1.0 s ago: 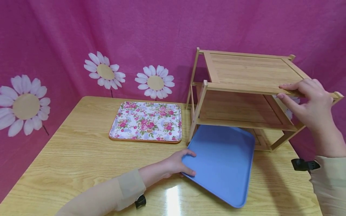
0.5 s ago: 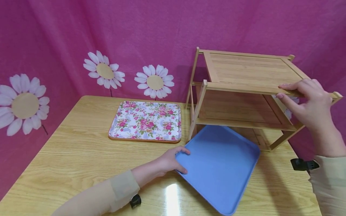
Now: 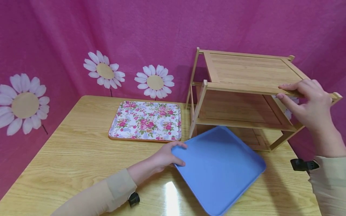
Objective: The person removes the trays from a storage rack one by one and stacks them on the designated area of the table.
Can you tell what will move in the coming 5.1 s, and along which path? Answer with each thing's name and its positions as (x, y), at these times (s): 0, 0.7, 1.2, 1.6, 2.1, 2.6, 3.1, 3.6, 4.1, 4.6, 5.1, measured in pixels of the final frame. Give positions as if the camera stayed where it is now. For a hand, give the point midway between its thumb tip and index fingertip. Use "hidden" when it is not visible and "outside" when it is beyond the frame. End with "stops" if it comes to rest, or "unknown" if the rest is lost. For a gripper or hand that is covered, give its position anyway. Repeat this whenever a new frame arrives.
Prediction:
blue plastic tray: (218, 165) (213, 168) (208, 170) (198, 171) (179, 169) (155, 162) (138, 147) (138, 130) (140, 124) (142, 121) (144, 120)
left hand: (188, 154) (183, 145) (182, 148) (173, 145) (156, 142) (135, 135) (119, 124) (117, 115) (119, 112) (121, 112) (125, 112)

